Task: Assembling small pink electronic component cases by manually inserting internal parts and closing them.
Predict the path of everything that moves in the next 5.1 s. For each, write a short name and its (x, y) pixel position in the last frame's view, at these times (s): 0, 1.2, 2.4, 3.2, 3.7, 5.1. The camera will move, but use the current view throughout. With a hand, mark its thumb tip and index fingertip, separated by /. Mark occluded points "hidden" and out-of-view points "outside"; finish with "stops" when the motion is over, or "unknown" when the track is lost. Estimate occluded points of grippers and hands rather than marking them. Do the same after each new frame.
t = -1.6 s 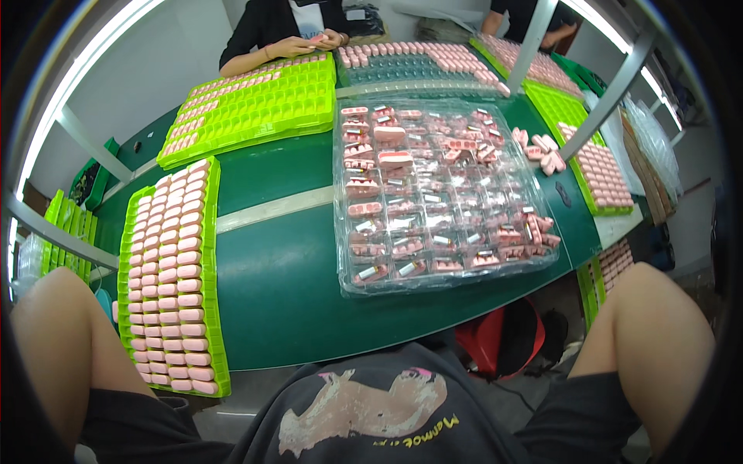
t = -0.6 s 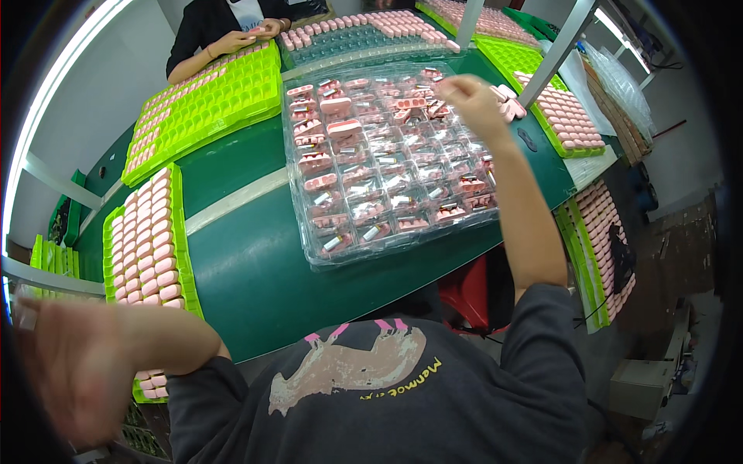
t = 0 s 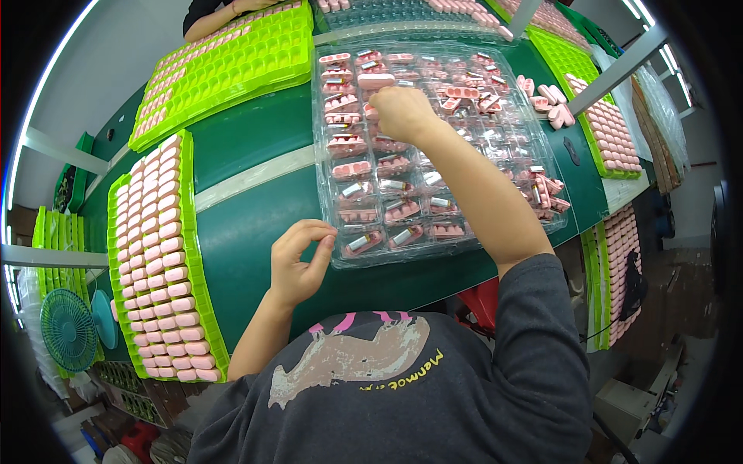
pink earbud case shell: (371, 111) (326, 243) (327, 226) (315, 217) (307, 223) (318, 219)
pink insert with circuit board: hidden hidden (542, 181) (533, 179) (537, 172) (348, 220)
left hand: (328, 239)/(329, 236) (294, 209)/(349, 227) (283, 201)/(350, 196) (278, 197)/(335, 202) (272, 204)/(325, 211) (280, 199)/(328, 182)
right hand: (385, 118)/(378, 111) (358, 234)/(350, 214) (538, 192)/(548, 187) (531, 184)/(534, 183) (534, 171)/(538, 173) (369, 222)/(358, 209)

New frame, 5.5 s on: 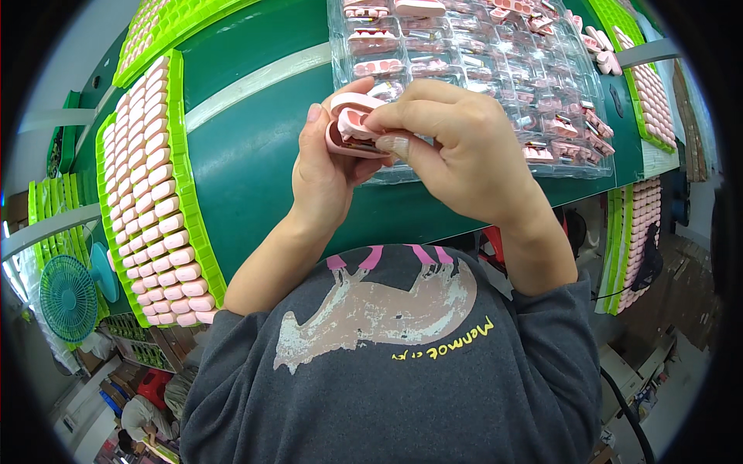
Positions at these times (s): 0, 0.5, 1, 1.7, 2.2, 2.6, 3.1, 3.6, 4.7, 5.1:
pink earbud case shell: (345, 125) (348, 115) (347, 113) (345, 111) (362, 116) (389, 161) (383, 184) (380, 128) (373, 141) (377, 146)
pink insert with circuit board: (359, 125) (346, 127) (345, 123) (341, 120) (369, 127) (370, 129) (371, 133) (373, 138) hidden hidden
left hand: (306, 100)/(367, 83) (299, 100)/(354, 82) (295, 94)/(349, 73) (283, 97)/(365, 103) (344, 120)/(357, 121) (369, 170)/(373, 125) (356, 174)/(366, 136) (379, 165)/(365, 123) (393, 164)/(380, 148) (391, 171)/(376, 162)
right hand: (389, 140)/(376, 129) (378, 151)/(356, 134) (378, 137)/(356, 126) (368, 145)/(350, 126) (413, 141)/(419, 107) (404, 166)/(388, 125) (411, 174)/(392, 139) (396, 139)/(381, 147) (382, 161)/(381, 135) (385, 162)/(384, 145)

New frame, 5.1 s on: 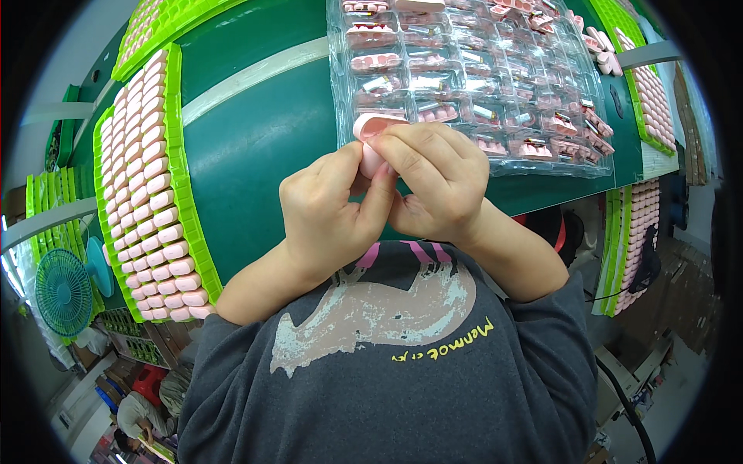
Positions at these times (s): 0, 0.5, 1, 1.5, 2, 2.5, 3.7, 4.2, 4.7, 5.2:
pink earbud case shell: (373, 142) (368, 123) (350, 130) (273, 167) (139, 308) hidden hidden hidden hidden hidden
pink earbud case shell: (419, 3) (419, 3) (419, 3) (419, 3) (419, 3) (419, 3) (372, 125) (362, 134) (351, 125) (330, 121)
left hand: (386, 167)/(371, 158) (337, 126)/(354, 121) (324, 131)/(344, 130) (263, 188)/(275, 155) (138, 311)/(135, 305) (130, 312)/(116, 298) (286, 81)/(397, 129) (314, 95)/(391, 122) (324, 89)/(390, 105) (295, 97)/(369, 98)
right hand: (380, 158)/(379, 140) (437, 116)/(431, 79) (418, 99)/(385, 84) (354, 168)/(327, 81) (441, 99)/(440, 32) (569, 77)/(570, 66) (413, 123)/(395, 119) (420, 121)/(401, 99) (612, 121)/(615, 116) (596, 115)/(603, 118)

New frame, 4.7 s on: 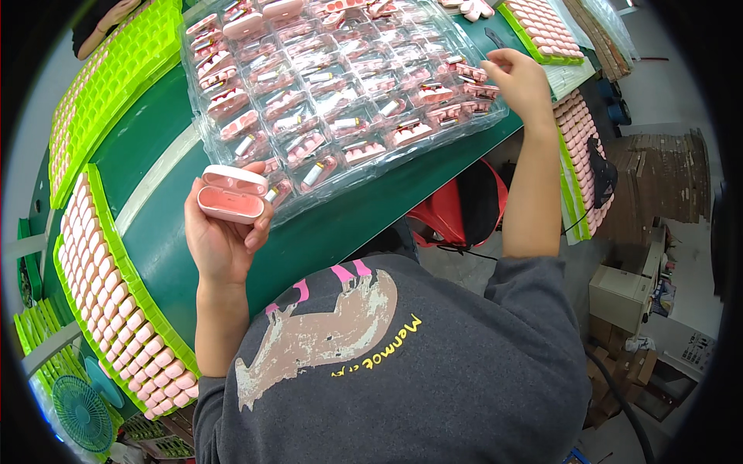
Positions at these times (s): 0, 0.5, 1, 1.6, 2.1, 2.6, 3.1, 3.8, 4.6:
pink earbud case shell: (232, 195) (211, 201) (197, 183) (183, 192) (217, 202) (216, 194) (209, 197) (212, 196) (214, 188)
pink insert with circuit board: hidden (471, 64) (253, 161) (233, 173) (220, 203) (205, 206) (201, 205) (207, 198) (208, 202)
left hand: (199, 176)/(259, 161) (179, 194)/(235, 166) (156, 204)/(190, 158) (159, 202)/(189, 165) (174, 201)/(219, 158) (171, 199)/(214, 158) (166, 202)/(213, 163) (170, 195)/(224, 170) (165, 201)/(218, 171)
right hand: (488, 62)/(491, 55) (470, 65)/(479, 64) (252, 156)/(260, 131) (254, 183)/(239, 169) (245, 193)/(223, 190) (227, 202)/(213, 199) (225, 202)/(211, 196) (230, 195)/(217, 192) (239, 208)/(212, 197)

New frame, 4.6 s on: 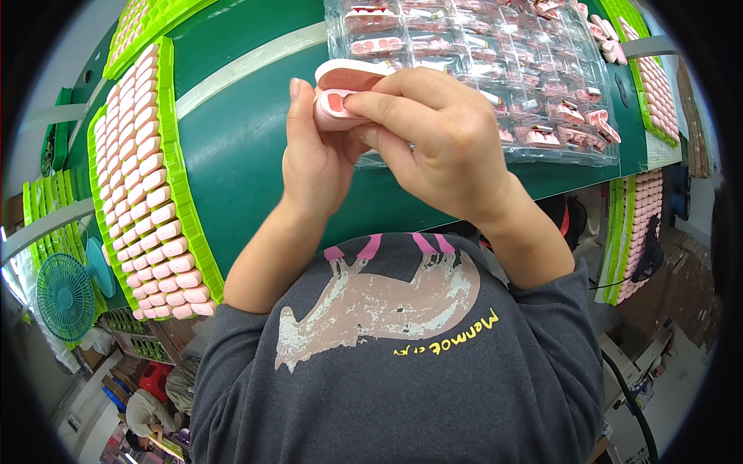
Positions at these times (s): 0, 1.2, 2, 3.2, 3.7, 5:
pink earbud case shell: (345, 94) (386, 177) (377, 120) (371, 119) (367, 119) (139, 297)
pink insert with circuit board: (339, 106) hidden (378, 117) (368, 119) hidden hidden
left hand: (270, 85)/(359, 77) (350, 174)/(371, 131) (371, 137)/(369, 128) (377, 138)/(365, 136) (356, 145)/(352, 122) (135, 296)/(130, 288)
right hand: (371, 128)/(352, 102) (411, 171)/(393, 136) (461, 53)/(396, 105) (387, 159)/(385, 96) (410, 121)/(390, 64) outside

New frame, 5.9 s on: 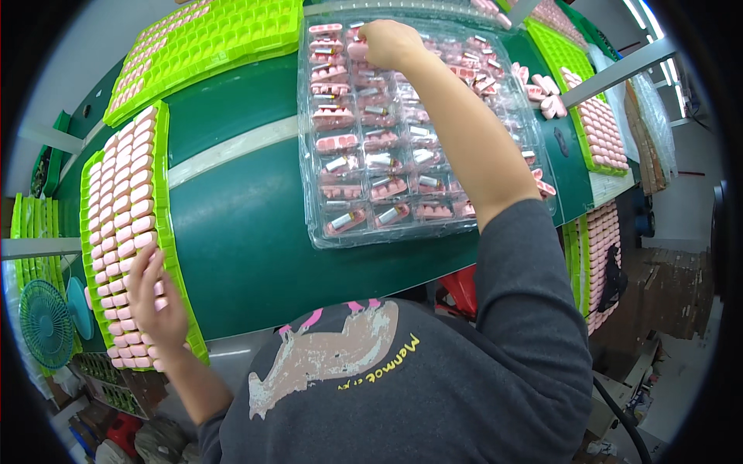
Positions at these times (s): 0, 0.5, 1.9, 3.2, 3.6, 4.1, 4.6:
pink earbud case shell: (359, 50) (322, 97) (313, 227) (294, 208) (304, 189) (261, 191) (272, 194)
pink insert with circuit board: hidden hidden hidden (544, 186) (410, 194) (318, 200) (355, 190)
left hand: (156, 275)/(154, 252) (259, 211)/(282, 201) (279, 198)/(331, 218) (271, 187)/(322, 185) (261, 173)/(328, 168) (213, 193)/(268, 168) (229, 192)/(292, 175)
right hand: (352, 51)/(361, 41) (353, 99)/(329, 90) (328, 220)/(333, 211) (539, 189)/(542, 181) (417, 201)/(426, 196) (350, 205)/(345, 196) (361, 201)/(359, 184)

